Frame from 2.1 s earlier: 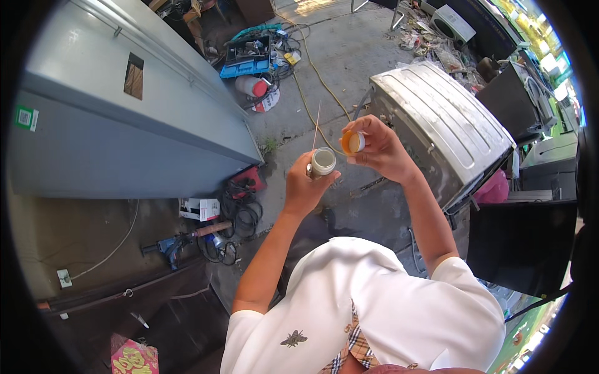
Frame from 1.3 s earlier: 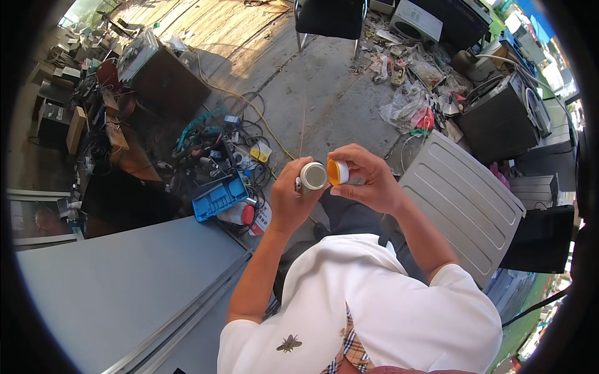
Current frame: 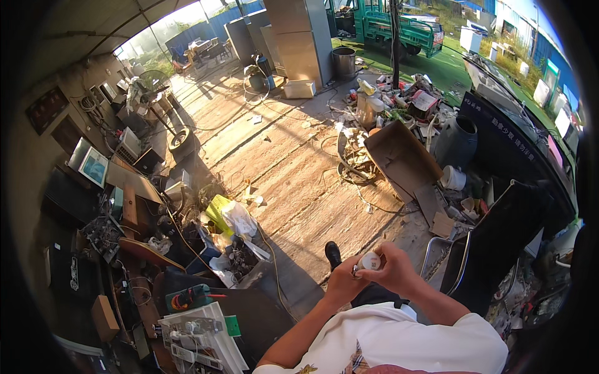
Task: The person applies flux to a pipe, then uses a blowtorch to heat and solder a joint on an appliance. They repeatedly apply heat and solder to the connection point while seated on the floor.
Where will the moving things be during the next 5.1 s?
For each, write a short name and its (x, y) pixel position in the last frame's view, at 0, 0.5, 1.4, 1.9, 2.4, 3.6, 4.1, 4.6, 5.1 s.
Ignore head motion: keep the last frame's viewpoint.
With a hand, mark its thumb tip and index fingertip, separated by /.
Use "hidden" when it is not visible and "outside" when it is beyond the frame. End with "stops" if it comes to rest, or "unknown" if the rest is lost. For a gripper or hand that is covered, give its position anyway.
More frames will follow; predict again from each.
small white flux jar: (368, 265) (241, 142) (204, 84) (197, 76) (199, 60) (215, 47) (228, 50) (241, 55) (251, 69)
white and orange jar lid: (371, 261) (241, 139) (206, 86) (199, 77) (200, 61) (215, 49) (227, 52) (241, 56) (252, 70)
thin copper brazing rod: (309, 259) (244, 140) (209, 86) (200, 79) (203, 62) (220, 51) (240, 60) (246, 70) (251, 82)
yellow lighter: (356, 270) (242, 159) (204, 93) (197, 83) (198, 65) (215, 51) hidden hidden hidden
left hand: (373, 274)/(366, 261) (256, 153)/(251, 150) (212, 90)/(210, 90) (202, 81)/(200, 81) (202, 65)/(201, 64) (214, 52)/(218, 51) (225, 54)/(228, 54) (239, 59)/(242, 58) (250, 73)/(252, 73)
right hand: (358, 276)/(374, 259) (246, 149)/(245, 134) (273, 128)/(274, 129) (239, 86)/(242, 88) (233, 103)/(234, 104) (222, 51)/(220, 52) (241, 59)/(239, 60) (247, 69)/(246, 70) (249, 81)/(249, 83)

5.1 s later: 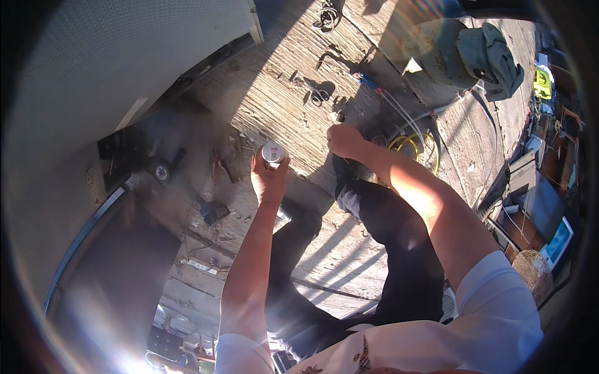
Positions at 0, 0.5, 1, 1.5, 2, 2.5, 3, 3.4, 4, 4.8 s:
small white flux jar: (273, 154) (274, 102) (273, 103) (278, 109) (278, 77) (289, 58) stops
white and orange jar lid: (273, 152) (274, 100) (273, 101) (291, 69) (303, 51) (308, 49) stops
blue-handled gas torch: (360, 79) (360, 79) (360, 79) hidden hidden hidden (365, 78) (369, 90) (307, 124) (280, 117)
left hand: (288, 160)/(274, 148) (285, 107)/(273, 95) (281, 105)/(273, 94) (288, 111)/(275, 100) (287, 82)/(274, 70) (298, 75)/(281, 60) (296, 137)/(294, 125) (314, 134)/(311, 124) (304, 125)/(300, 118) (249, 124)/(246, 118)
right hand: (333, 142)/(335, 141) (295, 111)/(302, 105) (280, 107)/(277, 96) (296, 70)/(290, 60) (306, 55)/(307, 41) (326, 63)/(327, 49) (376, 88)/(381, 75) (378, 99)/(380, 91) (312, 129)/(319, 133) (282, 125)/(285, 128)

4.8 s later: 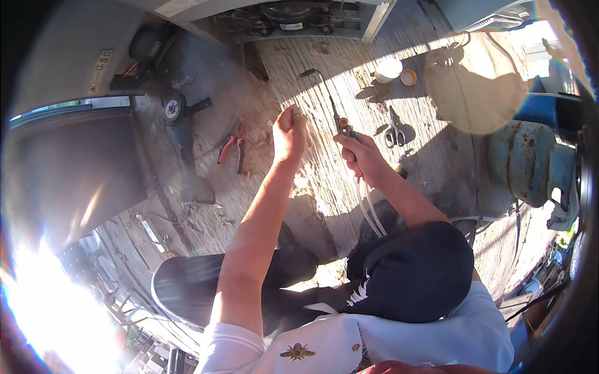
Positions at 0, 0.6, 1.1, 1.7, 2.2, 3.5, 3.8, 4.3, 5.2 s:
yellow lighter: (296, 113) (296, 92) (294, 94) (293, 89) (294, 89) (300, 118) (315, 121) (325, 110) (318, 118)
blue-handled gas torch: (343, 128) (342, 133) (343, 127) (341, 133) (343, 132) (323, 137) (366, 148) (366, 135) (364, 141)
pale gray cloth rag: (566, 187) (566, 187) (566, 187) (566, 187) (566, 187) (566, 187) (566, 187) hidden (426, 191)
left hand: (297, 118)/(298, 110) (303, 84)/(302, 104) (301, 90)/(302, 105) (302, 83)/(303, 99) (301, 82)/(303, 98) (333, 114)/(328, 123) (326, 125)/(327, 132) (336, 113)/(337, 120) (335, 119)/(331, 130)
right hand: (339, 139)/(338, 145) (334, 140)/(339, 151) (334, 135)/(336, 144) (349, 123)/(328, 141) (354, 119)/(332, 140) (340, 132)/(330, 157) (378, 162)/(386, 145) unknown

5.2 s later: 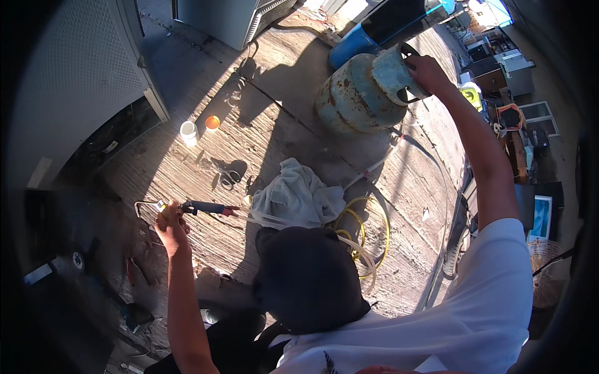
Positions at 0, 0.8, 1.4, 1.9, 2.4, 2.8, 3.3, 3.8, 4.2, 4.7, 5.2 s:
yellow lighter: (161, 210) (162, 207) hidden hidden hidden (162, 200) (168, 196) (170, 211) (187, 216) (150, 207) (149, 203)
blue-handled gas torch: (192, 207) (192, 207) (182, 196) (172, 217) (170, 219) (194, 198) (199, 195) (200, 203) (200, 218) (189, 207) (188, 201)
left hand: (172, 202)/(176, 212) (172, 201)/(177, 211) (159, 189)/(166, 196) (152, 211)/(156, 217) (154, 209)/(160, 218) (171, 194)/(178, 202) (177, 190)/(183, 204) (183, 204)/(179, 215) (197, 216)/(192, 212) (153, 198)/(160, 213) (159, 197)/(167, 208)
right hand: (404, 66)/(405, 63) (414, 71)/(404, 64) outside outside outside (243, 124)/(237, 104) (202, 201)/(207, 209) (199, 211)/(209, 215) (197, 224)/(209, 228) (191, 217)/(204, 221) (188, 208)/(198, 214)

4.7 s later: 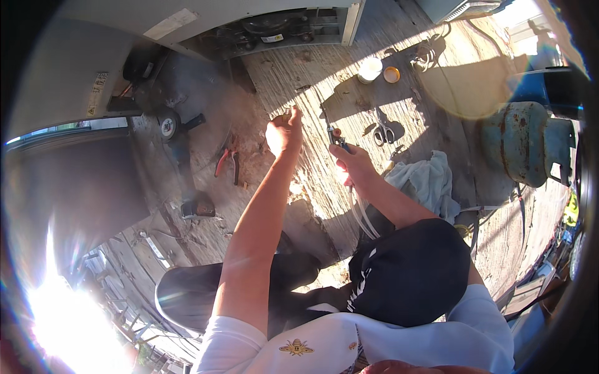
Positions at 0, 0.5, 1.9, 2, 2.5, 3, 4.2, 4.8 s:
yellow lighter: (289, 114) (288, 109) (339, 117) (339, 118) (343, 116) (343, 116) (346, 114) (336, 145)
blue-handled gas torch: (336, 137) (337, 132) (347, 120) (350, 120) (355, 118) (355, 117) (356, 116) (377, 79)
left hand: (298, 108)/(295, 125) (302, 110)/(303, 125) (346, 116)/(340, 111) (347, 116)/(342, 110) (350, 116)/(344, 104) (351, 114)/(344, 104) (353, 116)/(346, 102) (346, 151)/(334, 144)
right hand: (332, 148)/(342, 159) (334, 138)/(339, 149) (341, 125)/(339, 139) (344, 126)/(342, 139) (349, 123)/(347, 138) (349, 122)/(348, 138) (352, 122)/(350, 137) (379, 83)/(379, 94)

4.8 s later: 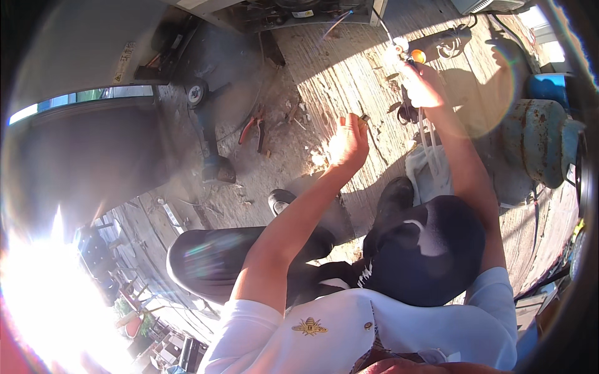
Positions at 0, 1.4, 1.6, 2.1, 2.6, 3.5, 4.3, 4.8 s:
blue-handled gas torch: (405, 59) (389, 24) (395, 19) (380, 18) (379, 19) (382, 19) stops
red-handled pliers: (254, 126) (261, 109) (301, 88) (356, 59) (360, 34) (356, 32) (369, 41) (365, 48)
left hand: (372, 126)/(360, 118) (274, 115)/(272, 118) (319, 101)/(319, 104) (376, 68)/(376, 72) (373, 38)/(367, 36) (369, 35)/(362, 41) (379, 41)/(381, 57) (369, 48)/(375, 64)
right hand: (407, 63)/(406, 74) (388, 30)/(396, 41) (392, 26)/(401, 36) (382, 27)/(395, 33) (379, 26)/(391, 35) (382, 27)/(396, 34) stops

